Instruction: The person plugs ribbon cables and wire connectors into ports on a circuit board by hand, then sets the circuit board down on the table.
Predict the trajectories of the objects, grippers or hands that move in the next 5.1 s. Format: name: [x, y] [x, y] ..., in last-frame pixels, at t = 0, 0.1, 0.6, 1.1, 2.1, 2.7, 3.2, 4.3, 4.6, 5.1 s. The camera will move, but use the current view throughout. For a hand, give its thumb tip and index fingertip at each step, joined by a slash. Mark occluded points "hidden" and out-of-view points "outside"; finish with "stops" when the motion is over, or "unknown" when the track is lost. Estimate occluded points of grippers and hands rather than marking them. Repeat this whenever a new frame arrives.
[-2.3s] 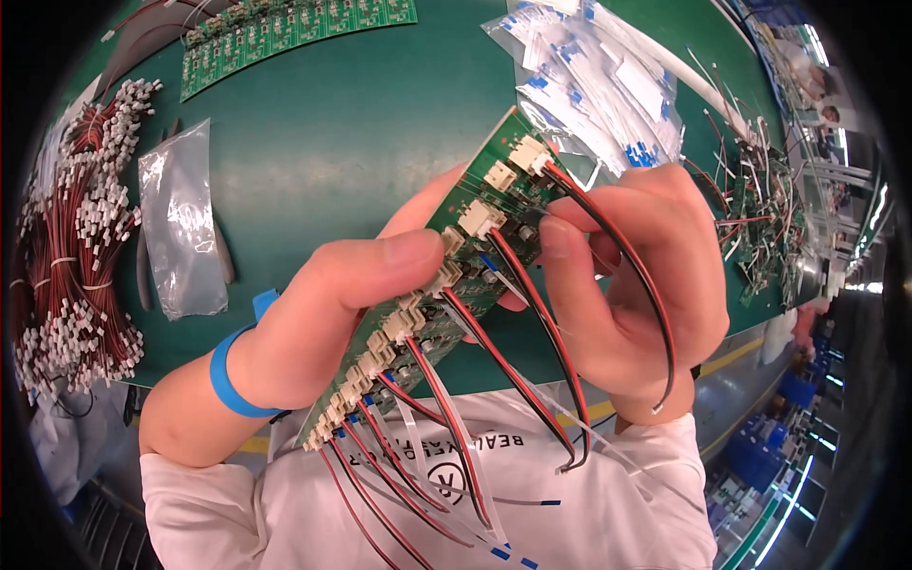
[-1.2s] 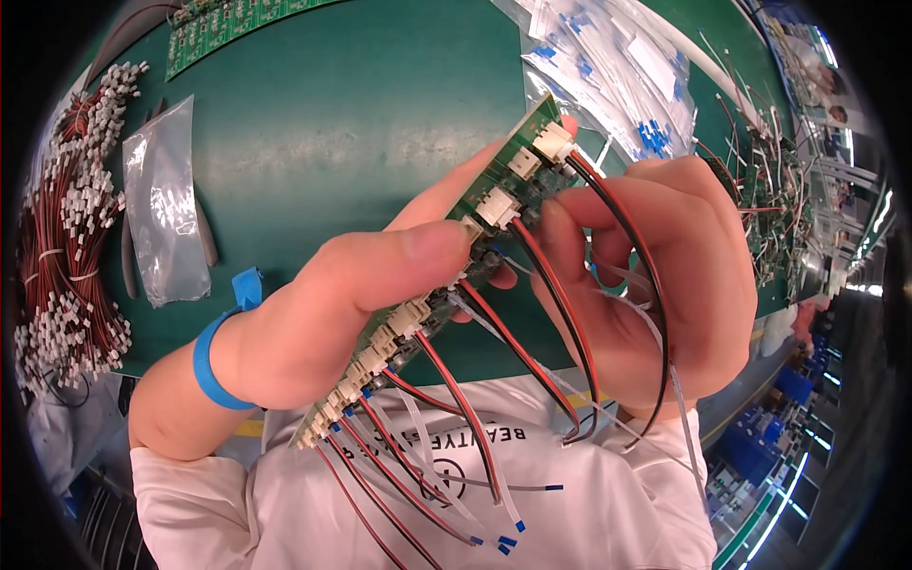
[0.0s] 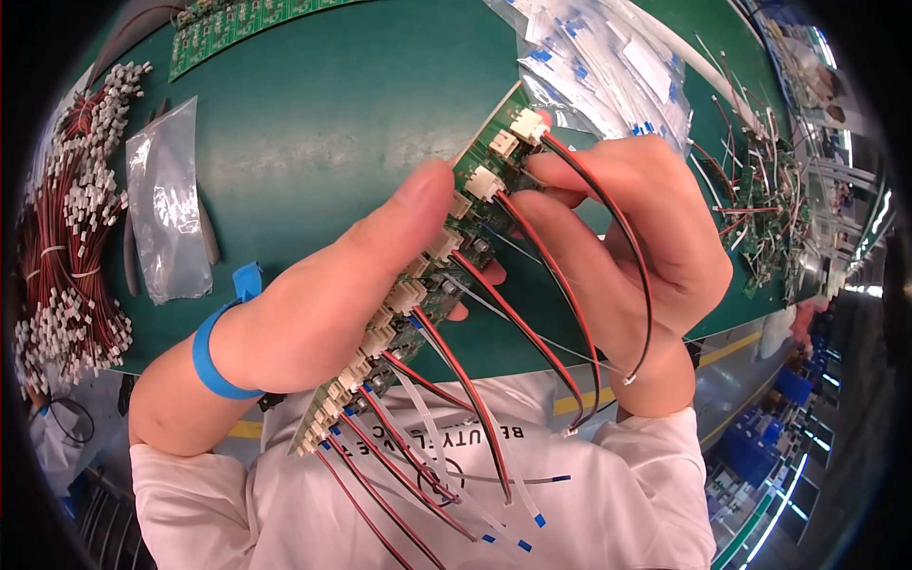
green circuit board with red and black wires: [428, 285] [426, 283] [439, 292] [431, 294] [358, 224] [296, 174] [283, 159] [357, 202] [371, 206] [374, 252]
white ribbon cable with blue tips: [606, 239] [605, 237] [596, 236] [584, 215] hidden hidden hidden outside [536, 41] [590, 106]
white ribbon cable with blue tips: hidden hidden hidden hidden [430, 339] [424, 354] [454, 379] [577, 244] [550, 211] [465, 233]
left hand: [421, 144]/[502, 160] [420, 152]/[508, 172] [451, 160]/[515, 143] [451, 174]/[508, 152] [299, 31]/[437, 49] [188, 10]/outside [171, 1]/outside [251, 52]/[426, 45] [275, 63]/[453, 87] [298, 70]/[496, 108]
right hand: [525, 199]/[546, 170] [533, 209]/[555, 173] [545, 199]/[560, 176] [510, 184]/[539, 179] [589, 109]/[651, 67] [428, 330]/[430, 281] [496, 376]/[466, 354] [543, 258]/[611, 161] [539, 223]/[588, 175] [471, 238]/[511, 159]

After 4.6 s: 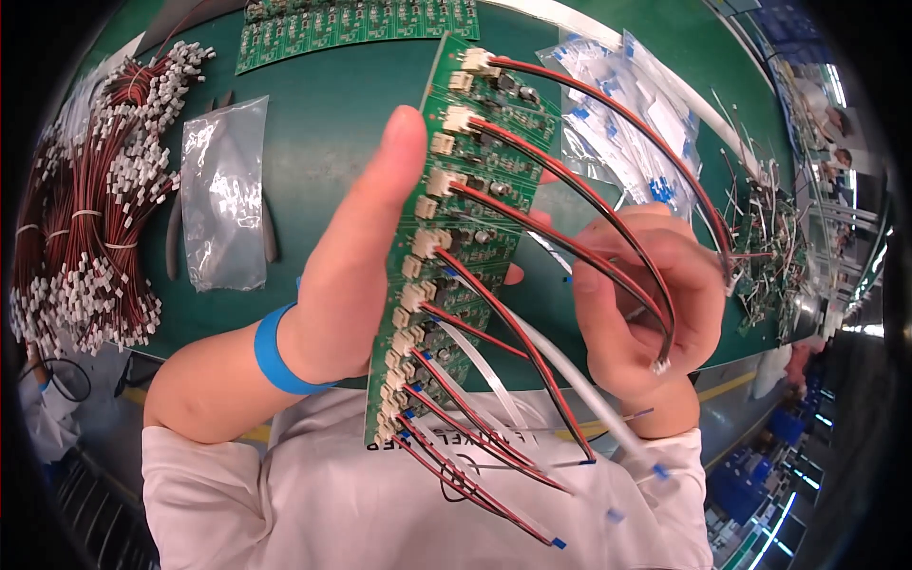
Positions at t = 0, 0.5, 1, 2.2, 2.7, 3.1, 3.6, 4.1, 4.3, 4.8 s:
green circuit board with red and black wires: [456, 235] [466, 273] [485, 284] stops
white ribbon cable with blue tips: [598, 125] [635, 190] [631, 196] [603, 197] [591, 197] [594, 191] [595, 197] hidden hidden hidden
white ribbon cable with blue tips: [616, 264] [593, 276] [599, 312] [579, 282] [586, 284] [598, 282] [585, 283] [599, 287] stops
left hand: [394, 98]/[524, 146] [430, 117]/[563, 174] [439, 136]/[592, 203] [473, 151]/[590, 207] [478, 158]/[581, 213] [481, 219]/[530, 187] [477, 166]/[540, 212] [482, 199]/[520, 226] [442, 173]/[530, 212] [467, 157]/[539, 224]
right hand: [581, 262]/[626, 235] [531, 269]/[587, 224] [543, 272]/[607, 253] [546, 260]/[611, 271] [549, 264]/[594, 240] [547, 265]/[603, 233] [541, 284]/[592, 255] [539, 276]/[659, 207] [541, 272]/[690, 192] [527, 274]/[706, 190]

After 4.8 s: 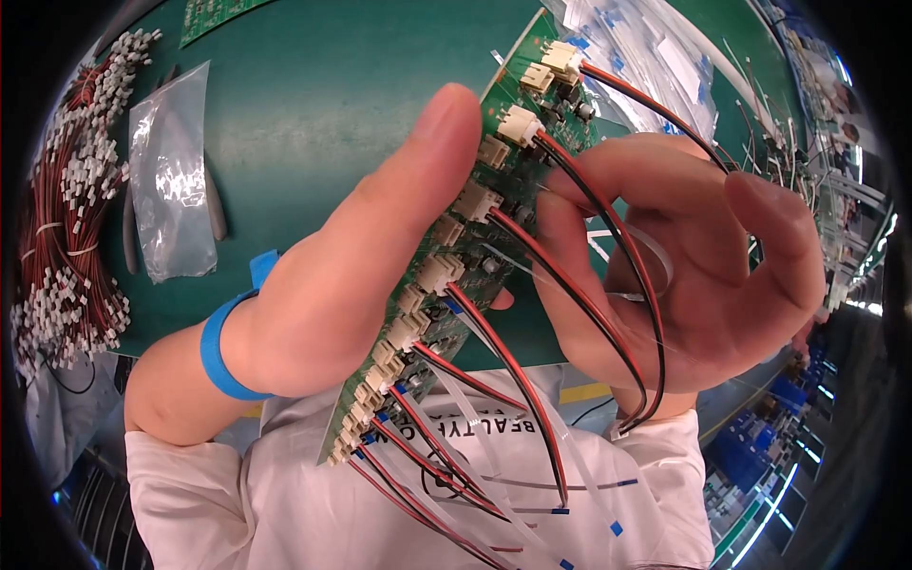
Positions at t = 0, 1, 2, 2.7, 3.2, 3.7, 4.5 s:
green circuit board with red and black wires: [459, 254] [459, 258] [445, 260] [462, 252] [461, 258] [445, 245] [332, 125]
white ribbon cable with blue tips: [653, 249] [631, 262] [601, 233] [617, 232] [603, 255] [590, 241] outside
left hand: [412, 69]/[532, 166] [437, 89]/[540, 175] [450, 112]/[544, 183] [392, 130]/[500, 153] [394, 106]/[496, 150] [433, 82]/[519, 143] outside
right hand: [515, 229]/[775, 108] [529, 210]/[697, 122] [499, 193]/[570, 153] [541, 184]/[559, 159] [542, 187]/[550, 164] [518, 173]/[533, 144] [519, 109]/[525, 96]

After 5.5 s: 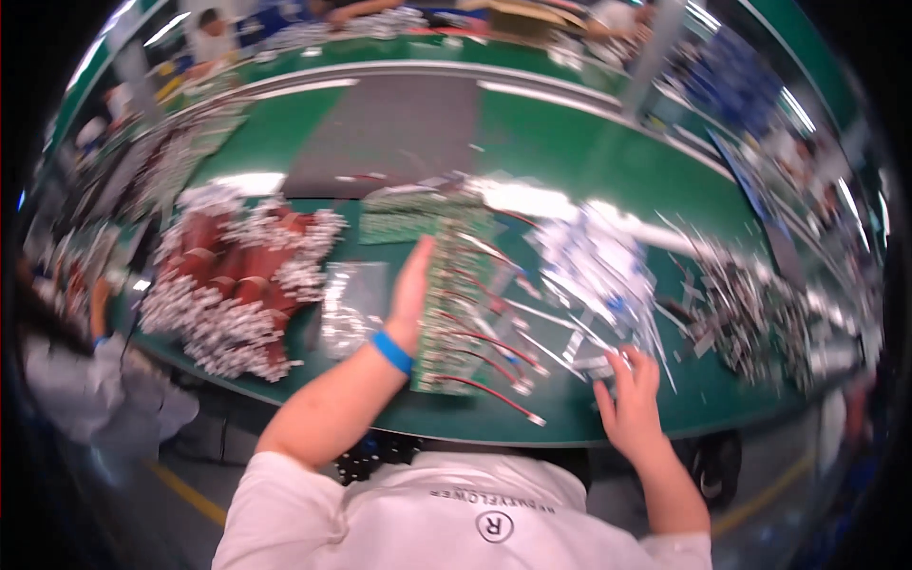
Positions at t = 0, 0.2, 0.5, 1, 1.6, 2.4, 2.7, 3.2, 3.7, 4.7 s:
green circuit board with red and black wires: [456, 302] [463, 309] [461, 316] [482, 322] [487, 327] [486, 335] [488, 337] [484, 337] [504, 353] [510, 363]
white ribbon cable with blue tips: [492, 266] [491, 268] [485, 287] [474, 325] [475, 346] [480, 323] [476, 345] [499, 335] [552, 364] [552, 360]
white ribbon cable with blue tips: hidden hidden [622, 391] [606, 318] [569, 304] [562, 314] [567, 316] [566, 322] [566, 331] [567, 338]
left hand: [438, 238]/[498, 250] [443, 241]/[501, 252] [437, 243]/[497, 255] [449, 247]/[519, 263] [449, 258]/[521, 278] [455, 259]/[522, 279] [461, 265]/[521, 285] [463, 260]/[520, 285] [501, 301]/[541, 328] [513, 310]/[538, 311]
right hand: [597, 390]/[610, 356] [608, 382]/[614, 355] [614, 358]/[617, 357] [603, 310]/[607, 311] [547, 309]/[549, 299] [559, 316]/[549, 299] [559, 309]/[553, 301] [564, 315]/[556, 306] [547, 327]/[551, 316] [543, 330]/[549, 318]

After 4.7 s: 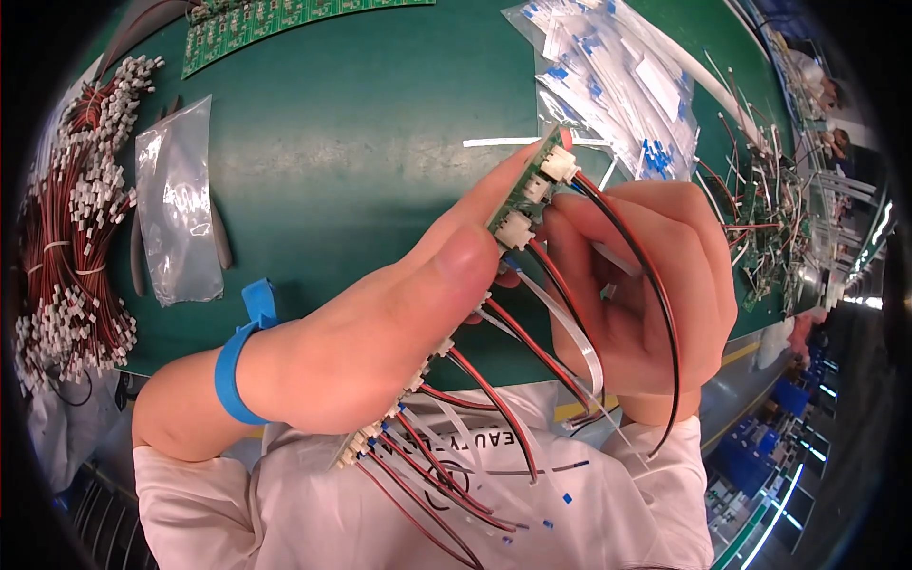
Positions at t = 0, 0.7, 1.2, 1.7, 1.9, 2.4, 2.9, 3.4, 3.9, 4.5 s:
green circuit board with red and black wires: [463, 328] [459, 317] [472, 315] [467, 328] [469, 326] [460, 327] [431, 304] [399, 290] [405, 293] [371, 168]
white ribbon cable with blue tips: [577, 335] [583, 329] [582, 330] [582, 335] [585, 331] [584, 325] [537, 308] [485, 297] [500, 290] hidden
white ribbon cable with blue tips: [616, 259] [614, 242] [628, 247] [619, 251] [615, 252] [600, 246] [566, 241] [552, 245] [527, 234] hidden
left hand: [477, 210]/[528, 151] [455, 199]/[509, 146] [476, 184]/[537, 164] [495, 206]/[540, 175] [467, 200]/[528, 184] [477, 198]/[531, 204] [425, 187]/[488, 222] [375, 147]/[471, 208] [385, 148]/[471, 203] [310, 32]/[453, 59]
right hand: [547, 211]/[579, 201] [539, 211]/[571, 181] [567, 213]/[592, 195] [556, 207]/[580, 200] [555, 208]/[575, 198] [552, 206]/[563, 197] [520, 207]/[546, 192] [511, 204]/[529, 186] [483, 190]/[496, 161] unknown

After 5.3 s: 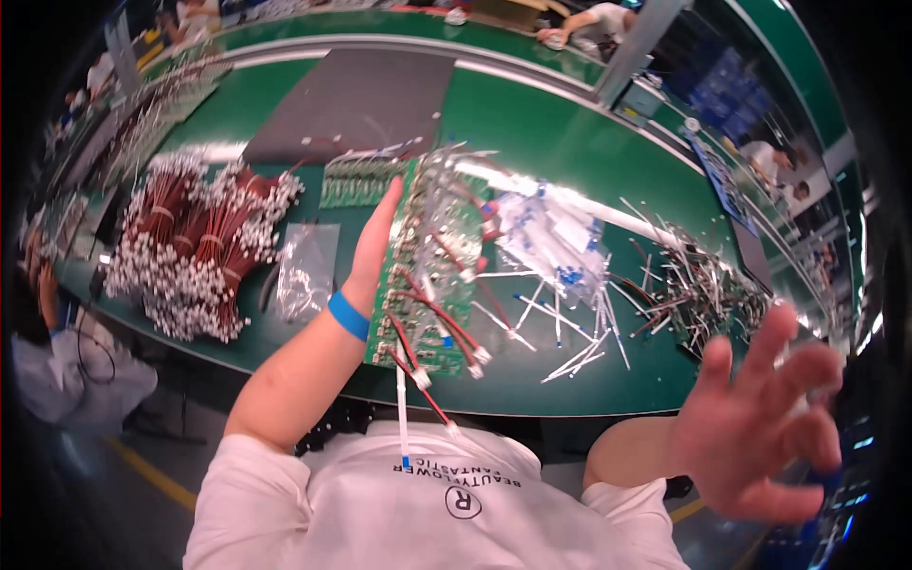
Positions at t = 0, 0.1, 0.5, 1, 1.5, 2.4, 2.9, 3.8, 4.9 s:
green circuit board with red and black wires: [428, 264] [437, 263] [423, 265] [377, 244] [389, 246] [408, 265] [416, 268] [420, 279] [407, 289]
white ribbon cable with blue tips: hidden hidden [478, 229] [446, 218] [449, 226] hidden hidden hidden hidden
white ribbon cable with blue tips: hidden hidden [482, 223] [481, 210] [479, 196] hidden hidden hidden hidden
white ribbon cable with blue tips: hidden hidden hidden hidden hidden [423, 272] [504, 269] [520, 285] [467, 318]
left hand: [399, 174]/[472, 184] [404, 169]/[484, 177] [406, 199]/[459, 205] [389, 175]/[376, 166] [393, 172]/[397, 175] [388, 208]/[443, 214] [378, 190]/[432, 194] [359, 200]/[415, 194] [378, 204]/[415, 219]
right hand: [796, 517]/[828, 488] [795, 377]/[740, 307] [522, 258]/[508, 257] [528, 257]/[518, 264] [530, 257]/[521, 262] [516, 262]/[508, 269] [512, 264]/[505, 267] [492, 280]/[486, 284] [415, 347]/[414, 322]

